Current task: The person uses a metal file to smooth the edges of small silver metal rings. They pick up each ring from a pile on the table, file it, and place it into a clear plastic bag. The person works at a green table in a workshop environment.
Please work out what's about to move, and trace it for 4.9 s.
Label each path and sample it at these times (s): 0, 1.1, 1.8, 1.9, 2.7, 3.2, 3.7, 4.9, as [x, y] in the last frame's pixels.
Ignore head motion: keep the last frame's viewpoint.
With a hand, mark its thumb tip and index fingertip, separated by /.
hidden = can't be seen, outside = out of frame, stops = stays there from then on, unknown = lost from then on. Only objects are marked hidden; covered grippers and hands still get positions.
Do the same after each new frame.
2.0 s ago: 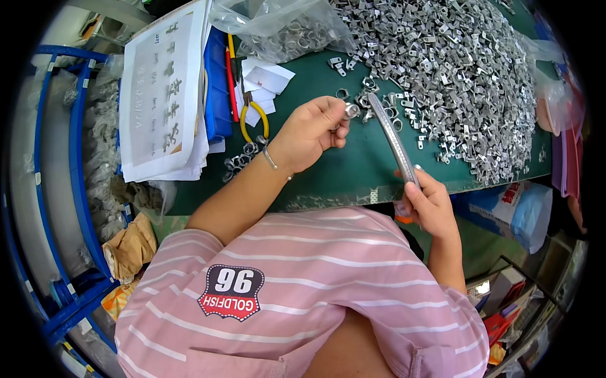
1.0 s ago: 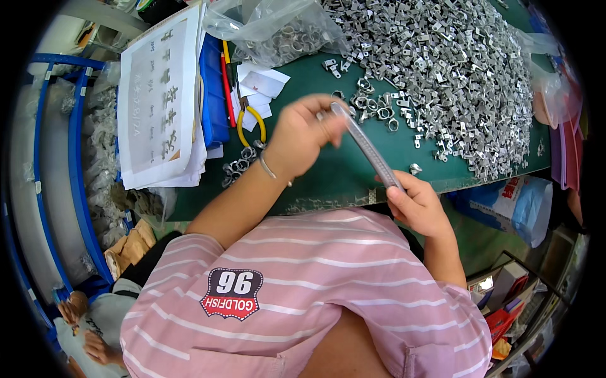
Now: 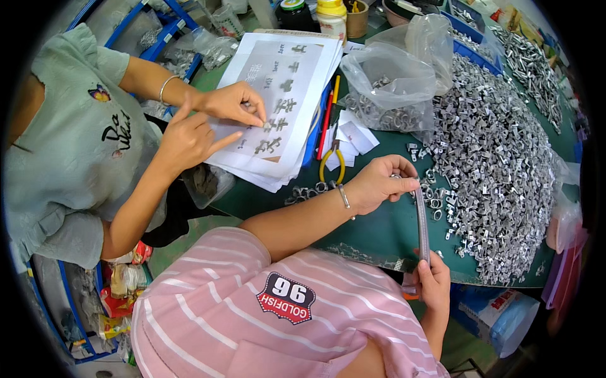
tapered metal rod (file): [423, 232] [420, 233] [415, 236] [413, 237] [417, 234] [418, 230] [419, 226] [421, 215]
silver ring: [417, 181] [417, 216] [406, 189] [404, 193] [400, 180] [399, 181] [403, 183] hidden
handful of silver rings: [396, 178] [398, 206] [386, 184] [386, 190] [380, 185] [376, 182] hidden hidden
left hand: [416, 181]/[415, 178] [414, 225]/[416, 214] [408, 200]/[409, 187] [407, 206]/[410, 190] [396, 181]/[400, 178] [399, 185]/[398, 179] [398, 179]/[400, 178] [399, 178]/[398, 176]
right hand: [421, 261]/[416, 252] [418, 259]/[412, 250] [414, 262]/[408, 253] [413, 262]/[407, 254] [414, 261]/[408, 253] [417, 259]/[410, 251] [418, 256]/[411, 250] [418, 249]/[421, 236]

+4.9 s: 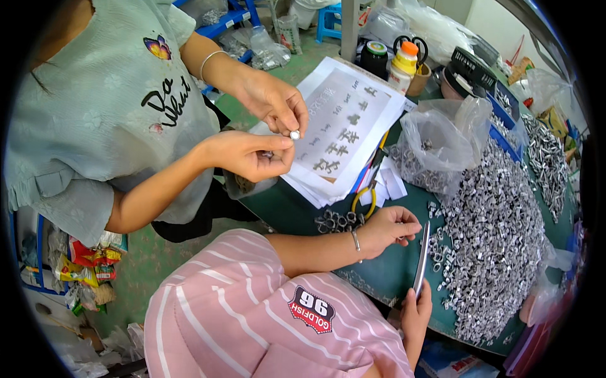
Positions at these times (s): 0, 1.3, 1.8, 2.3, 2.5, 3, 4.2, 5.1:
tapered metal rod (file): [421, 266] [422, 250] [421, 248] [423, 250] [423, 251] [420, 250] stops
left hand: [418, 228]/[417, 226] outside outside outside outside outside outside [197, 377]/[209, 377]
right hand: [411, 294]/[416, 283] [410, 276]/[425, 265] stops

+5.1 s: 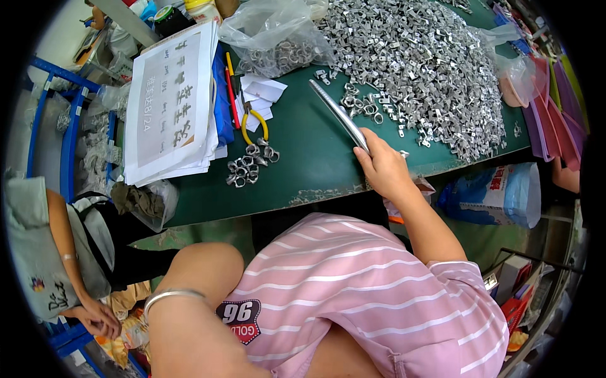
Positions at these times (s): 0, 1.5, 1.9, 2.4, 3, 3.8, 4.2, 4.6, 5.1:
tapered metal rod (file): [347, 123] [363, 147] [348, 162] [338, 168] [346, 163] [374, 141] [395, 140] [420, 145] [422, 134]
handful of silver rings: hidden [286, 152] [281, 146] [289, 148] [262, 134] [271, 59] hidden hidden hidden
silver ring: hidden [293, 135] [293, 125] [319, 149] [267, 109] [271, 52] hidden hidden hidden
small cluster of silver rings: [362, 103] [362, 103] [362, 103] [362, 103] [362, 103] [362, 103] [362, 103] [363, 124] [356, 124]
left hand: outside [281, 124]/[298, 125] [277, 117]/[296, 116] [308, 142]/[317, 139] [263, 110]/[276, 105] [259, 46]/[268, 39] [306, 6]/[303, 1] [368, 134]/[365, 121] [353, 130]/[355, 125]
right hand: [360, 150]/[365, 131] [378, 182]/[368, 166] [370, 194]/[367, 172] [367, 201]/[355, 185] [370, 191]/[360, 178] [388, 175]/[378, 163] [405, 175]/[395, 163] [422, 174]/[411, 164] [424, 168]/[414, 156]

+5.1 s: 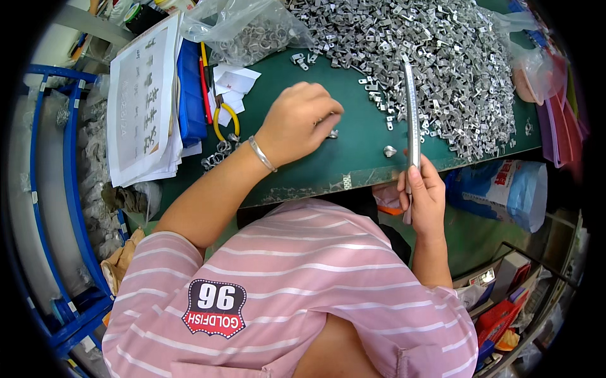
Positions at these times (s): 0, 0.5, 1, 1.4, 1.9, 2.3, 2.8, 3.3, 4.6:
tapered metal rod (file): [414, 128] [395, 137] [342, 161] [322, 162] [329, 163] [336, 158] [350, 152] [356, 147] [351, 157]
small cluster of silver rings: [335, 114] [322, 115] [305, 117] stops
silver ring: hidden [318, 108] [291, 114] [303, 144] [310, 148] [317, 142] [253, 90] [253, 110] [281, 147]
left hand: [331, 122]/[332, 118] [318, 113]/[319, 110] [287, 122]/[295, 105] [297, 154]/[303, 135] [304, 155]/[307, 135] [315, 152]/[319, 129] [241, 92]/[256, 78] [257, 115]/[260, 87] [285, 119]/[296, 121]
right hand: [412, 167]/[404, 152] [395, 176]/[389, 158] [361, 200]/[357, 177] [353, 201]/[338, 182] [360, 203]/[349, 180] [362, 197]/[350, 176] [368, 191]/[364, 170] [370, 189]/[365, 169] [366, 195]/[361, 177]

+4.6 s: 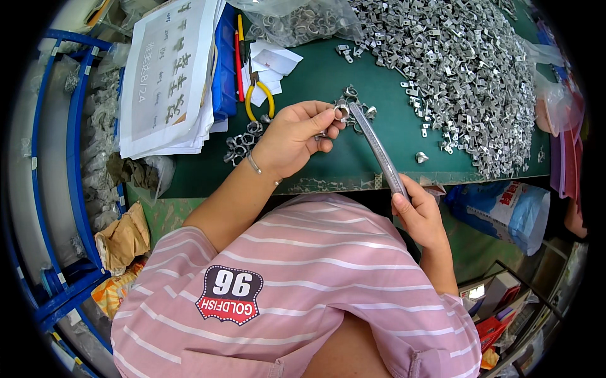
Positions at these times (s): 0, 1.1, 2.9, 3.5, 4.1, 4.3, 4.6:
tapered metal rod (file): [383, 157] [363, 168] [379, 160] [367, 160] [362, 172] [392, 161] [396, 155]
silver ring: [320, 136] [319, 137] [312, 126] [313, 122] [321, 149] hidden hidden
silver ring: [341, 112] [344, 144] [315, 125] [314, 121] hidden hidden hidden
silver ring: hidden hidden [328, 107] [341, 125] [346, 153] [287, 85] hidden
left hand: [329, 108]/[339, 112] [343, 160]/[346, 134] [313, 102]/[318, 102] [338, 131]/[335, 105] [346, 162]/[346, 148] [289, 77]/[295, 77] [329, 120]/[329, 113]
right hand: [394, 197]/[390, 178] [386, 205]/[379, 182] [394, 203]/[388, 181] [385, 201]/[380, 178] [383, 209]/[374, 188] [407, 200]/[398, 183] [409, 193]/[401, 173]

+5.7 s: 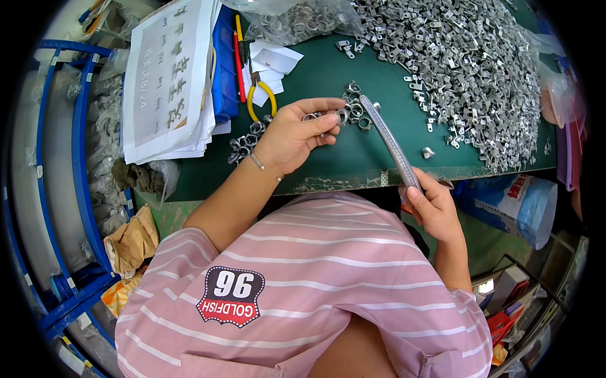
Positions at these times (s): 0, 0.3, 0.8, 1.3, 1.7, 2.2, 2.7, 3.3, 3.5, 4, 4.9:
tapered metal rod (file): [397, 149] [398, 152] [401, 151] [399, 153] [396, 153] [392, 153] [391, 153] [391, 149] [391, 150] [414, 146] [399, 143]
silver ring: [310, 118] [307, 115] [317, 133] [328, 153] [323, 150] [301, 130] [300, 131] hidden hidden hidden [315, 132]
silver ring: [341, 116] [343, 142] [341, 161] [350, 153] [348, 149] [330, 126] [334, 120] hidden hidden hidden hidden
silver ring: hidden hidden hidden hidden hidden hidden hidden hidden hidden [349, 112] [331, 113]
left hand: [332, 115]/[338, 109] [329, 114]/[332, 109] [336, 167]/[340, 148] [347, 160]/[349, 144] [347, 156]/[348, 138] [327, 126]/[335, 112] [331, 130]/[324, 93] [268, 121]/[269, 112] [261, 137]/[261, 130] [345, 111]/[346, 100] [324, 109]/[335, 105]

